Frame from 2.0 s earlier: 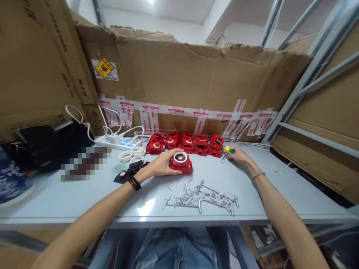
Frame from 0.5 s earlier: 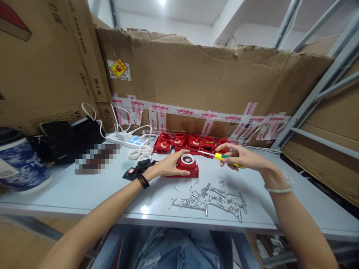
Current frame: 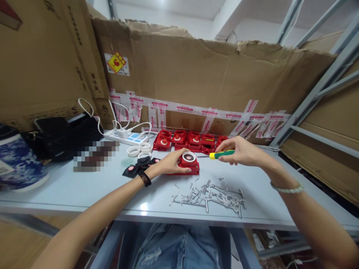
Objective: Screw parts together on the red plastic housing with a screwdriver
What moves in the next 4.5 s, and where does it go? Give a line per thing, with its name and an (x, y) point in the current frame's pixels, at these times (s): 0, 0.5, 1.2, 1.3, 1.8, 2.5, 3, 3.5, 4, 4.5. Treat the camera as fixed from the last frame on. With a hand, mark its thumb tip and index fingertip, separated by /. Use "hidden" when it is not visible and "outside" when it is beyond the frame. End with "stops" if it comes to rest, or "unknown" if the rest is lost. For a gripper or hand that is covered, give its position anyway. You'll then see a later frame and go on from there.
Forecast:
green and yellow screwdriver: (213, 155) (211, 161) (208, 159) (208, 159) (205, 163) stops
red plastic housing with white ring and black disc: (189, 163) (188, 163) (189, 164) (190, 166) (190, 173) stops
left hand: (191, 171)/(192, 155) (189, 172)/(191, 154) (191, 173)/(193, 155) (191, 175)/(193, 156) (194, 183)/(195, 164) stops
right hand: (219, 160)/(217, 157) (219, 162)/(215, 161) (214, 159)/(211, 159) (213, 160)/(211, 159) (199, 152)/(207, 148) (206, 161)/(208, 151) (204, 153)/(210, 153) (206, 150)/(207, 148) (207, 155)/(207, 150) (205, 153)/(207, 146)

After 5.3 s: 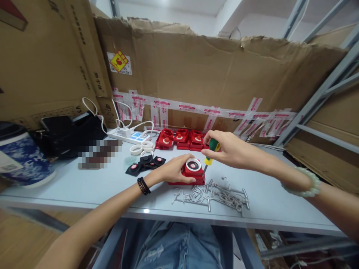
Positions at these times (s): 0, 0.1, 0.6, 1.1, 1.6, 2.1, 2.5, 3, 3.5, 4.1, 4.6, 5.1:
green and yellow screwdriver: (209, 161) (209, 160) (211, 161) (212, 159) (230, 195) (221, 196) (222, 195) (220, 196) (221, 196) (220, 197) (226, 197) (218, 161)
right hand: (207, 150)/(207, 147) (209, 143)/(208, 145) (211, 151)/(207, 141) (214, 145)/(212, 139) (204, 176)/(211, 177) (206, 178)/(206, 176) (204, 175)/(206, 175) (205, 177)/(205, 174) (203, 175)/(207, 175) (206, 177)/(206, 175) (210, 176)/(209, 175) (210, 137)/(215, 145)

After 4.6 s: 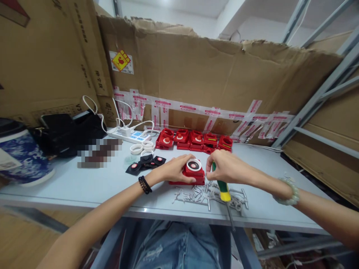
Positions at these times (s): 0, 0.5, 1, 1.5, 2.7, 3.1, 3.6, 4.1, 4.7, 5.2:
green and yellow screwdriver: (225, 197) (219, 162) (210, 151) (208, 151) (206, 152) (207, 152) (202, 144) (207, 151) (209, 152) (205, 151)
right hand: (211, 176)/(210, 175) (211, 138)/(215, 145) (212, 132)/(214, 138) (210, 132)/(210, 137) (207, 145)/(207, 140) (207, 139)/(211, 142) (211, 152)/(197, 146) (212, 142)/(210, 139) (215, 143)/(217, 143) (204, 137)/(207, 138)

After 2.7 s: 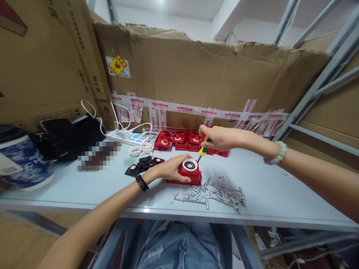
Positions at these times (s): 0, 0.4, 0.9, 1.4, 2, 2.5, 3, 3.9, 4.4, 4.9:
green and yellow screwdriver: (202, 152) (203, 151) (197, 144) (203, 151) (206, 151) (201, 151) stops
right hand: (203, 145)/(202, 139) (202, 139)/(207, 141) (207, 151)/(193, 146) (207, 141)/(206, 139) (210, 142)/(213, 142) (200, 137)/(203, 137) (199, 138)/(207, 141) (200, 148)/(199, 140) (205, 148)/(201, 140) (204, 149)/(199, 139)

